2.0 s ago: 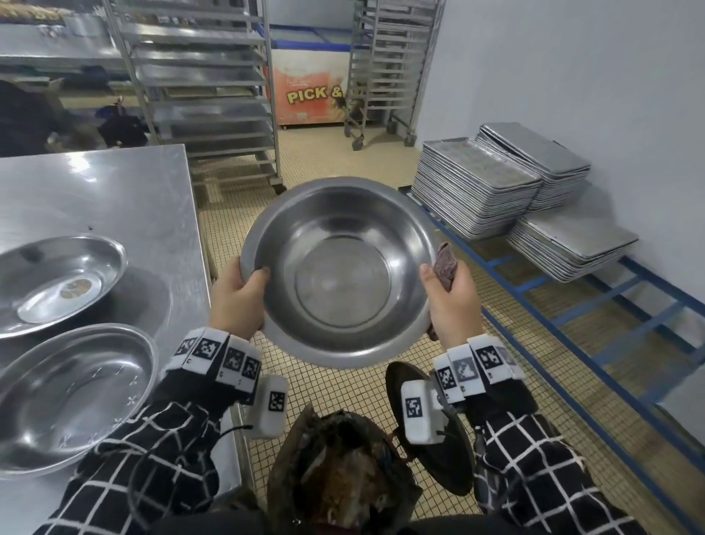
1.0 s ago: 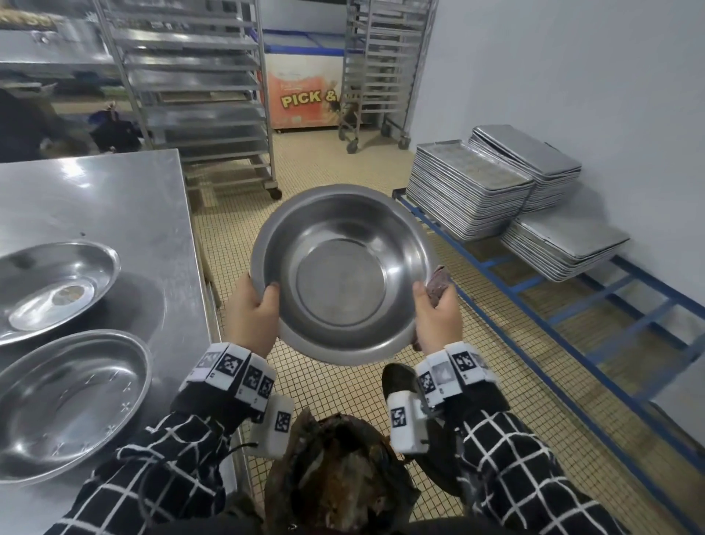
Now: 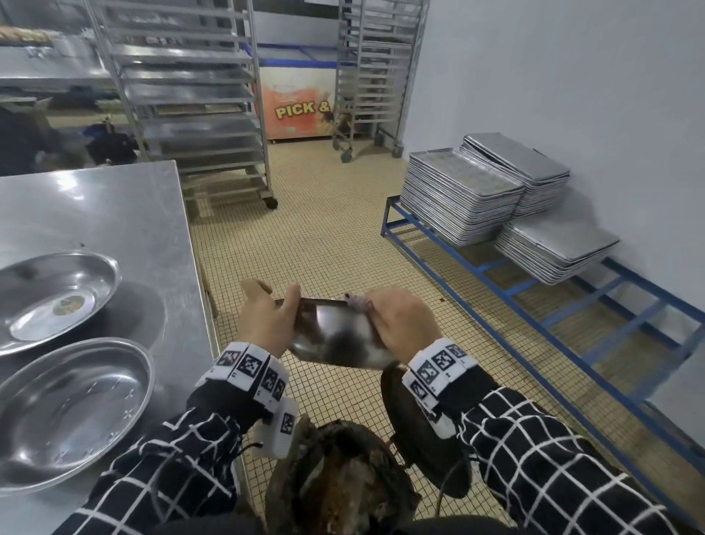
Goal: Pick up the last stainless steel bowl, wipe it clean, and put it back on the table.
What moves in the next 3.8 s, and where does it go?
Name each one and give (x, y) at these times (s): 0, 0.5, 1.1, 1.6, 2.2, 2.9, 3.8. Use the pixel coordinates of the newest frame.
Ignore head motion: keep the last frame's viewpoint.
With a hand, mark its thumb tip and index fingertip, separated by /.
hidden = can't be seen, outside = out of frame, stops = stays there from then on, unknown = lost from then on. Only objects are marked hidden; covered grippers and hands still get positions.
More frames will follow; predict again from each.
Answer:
large wide-rimmed steel bowl: (336, 331) (354, 328) (340, 301) (342, 309) (336, 296) (333, 294) (346, 286)
gray-brown cleaning rag: (357, 301) (420, 256) (366, 294) (412, 289) (413, 287) (366, 252) hidden
left hand: (294, 281)/(278, 290) (302, 271)/(303, 292) (291, 273)/(305, 287) (289, 271)/(307, 282) (267, 264)/(288, 273) (286, 260)/(306, 287) (290, 292)/(279, 269)
right hand: (355, 326)/(358, 304) (425, 263)/(420, 267) (348, 329)/(356, 284) (408, 286)/(413, 270) (395, 303)/(418, 272) (365, 270)/(376, 239) (405, 326)/(405, 311)

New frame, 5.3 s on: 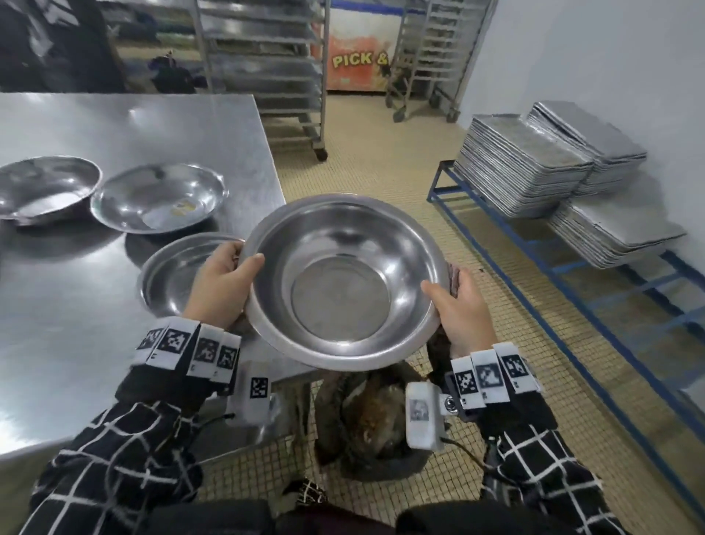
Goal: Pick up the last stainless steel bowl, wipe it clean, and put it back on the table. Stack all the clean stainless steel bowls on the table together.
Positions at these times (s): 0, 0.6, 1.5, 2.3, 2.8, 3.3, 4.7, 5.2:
large wide-rimmed steel bowl: (345, 281) (64, 342) (36, 348) (51, 355) stops
gray-brown cleaning rag: (452, 282) (196, 318) (153, 311) (150, 359) (150, 359) hidden hidden hidden
shallow steel bowl with sticker: (160, 199) (160, 199) (160, 199) (160, 199) (160, 199) (167, 203) (10, 339) (24, 348)
left hand: (255, 256)/(255, 254) outside outside outside (56, 219)/(56, 231) (99, 214)/(96, 217) outside outside
right hand: (419, 282)/(424, 272) (136, 333)/(155, 311) (99, 326)/(117, 321) (88, 283)/(110, 274) (210, 197)/(222, 196) (216, 200)/(223, 199) (58, 324)/(80, 308) outside

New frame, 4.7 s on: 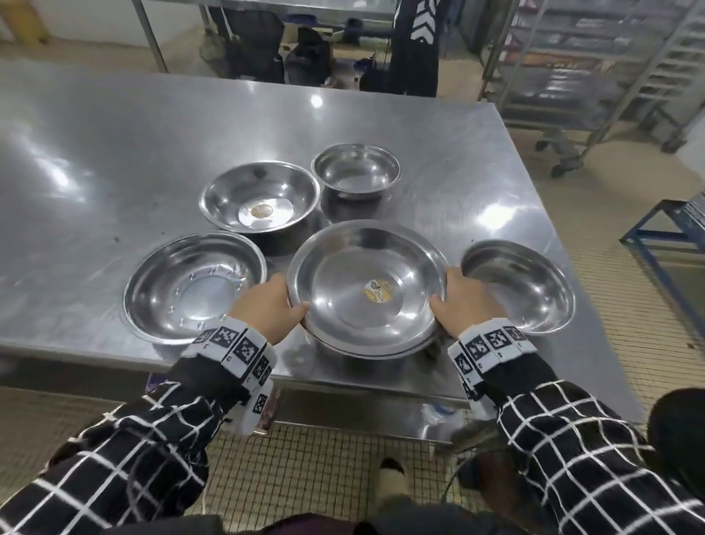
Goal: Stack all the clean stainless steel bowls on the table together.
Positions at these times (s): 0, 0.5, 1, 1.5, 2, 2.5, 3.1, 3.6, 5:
shallow steel bowl with sticker: (260, 197) (260, 197) (262, 198) (251, 176) (319, 184) (373, 279) (374, 290) (374, 290) hidden
medium embossed steel bowl: (356, 170) (356, 170) (356, 170) (356, 170) (356, 170) (356, 170) (356, 170) (356, 170) (383, 265)
left hand: (310, 299)/(291, 294) (240, 203)/(229, 208) (212, 216)/(207, 217) (188, 168)/(188, 190) (223, 166)/(231, 203) (292, 252)/(284, 285) (299, 216)/(289, 241) (307, 176)/(306, 184) (321, 262)/(310, 284)
right hand: (439, 292)/(445, 283) (345, 193)/(343, 182) (312, 201)/(316, 201) (304, 172)/(305, 182) (396, 161)/(394, 194) (452, 282)/(448, 308) (446, 218)/(442, 239) (410, 168)/(412, 175) (450, 261)/(455, 280)

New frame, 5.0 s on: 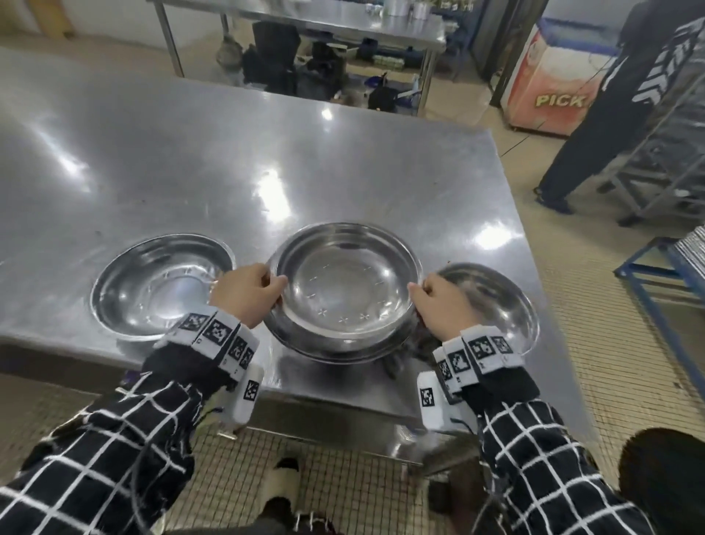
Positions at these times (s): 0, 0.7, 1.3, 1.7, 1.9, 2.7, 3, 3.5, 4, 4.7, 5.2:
medium embossed steel bowl: (161, 286) (161, 286) (162, 287) (160, 278) (165, 243) (335, 289) (337, 296) (357, 298) (357, 298) (357, 298) hidden
small embossed steel bowl: (492, 307) (492, 307) (492, 307) (492, 307) (492, 307) (492, 307) (492, 307) (492, 307) (483, 307) (466, 260) (337, 275)
left hand: (284, 273)/(271, 294) (244, 290)/(229, 320) (96, 289)/(87, 286) (96, 277)/(93, 282) (107, 243)/(104, 247) (280, 279)/(270, 291) (281, 282)/(265, 301) (433, 331)/(421, 350) (455, 323)/(432, 332) (394, 248)/(388, 264) (281, 264)/(268, 282)
right hand: (411, 281)/(415, 301) (376, 287)/(374, 315) (215, 290)/(232, 301) (225, 278)/(234, 287) (244, 254)/(246, 265) (402, 300)/(410, 319) (398, 301)/(410, 321) (527, 322)/(526, 331) (532, 333)/(528, 343) (514, 298)/(511, 293) (388, 286)/(391, 297)

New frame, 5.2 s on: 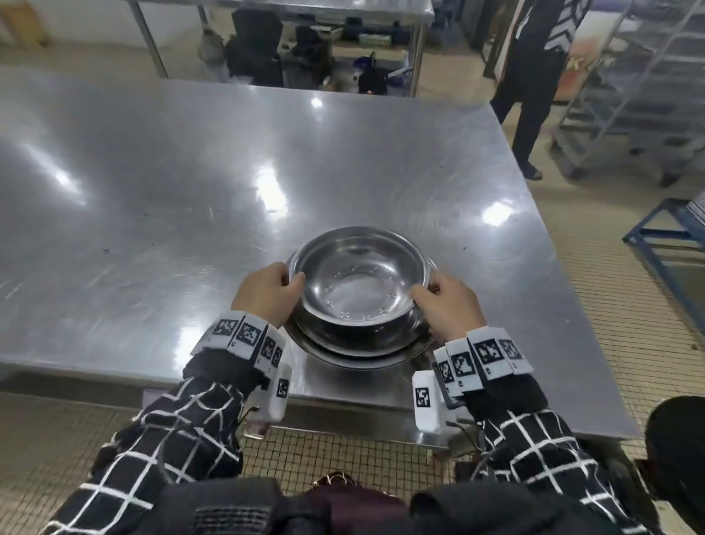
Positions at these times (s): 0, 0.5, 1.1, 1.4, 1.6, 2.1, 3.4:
large wide-rimmed steel bowl: (360, 314) (357, 299) (361, 333) (363, 412) (349, 494) outside (366, 424)
small embossed steel bowl: (359, 277) (354, 294) (359, 329) (364, 413) (350, 499) outside (365, 421)
left hand: (299, 269)/(289, 290) (303, 291)/(279, 285) (306, 342)/(289, 343) (297, 442)/(278, 437) outside/(259, 532) outside (346, 451)/(328, 405)
right hand: (411, 284)/(416, 294) (408, 307)/(445, 295) (421, 346)/(443, 336) (434, 414)/(450, 397) (430, 492)/(445, 473) outside/(430, 509) (381, 443)/(394, 420)

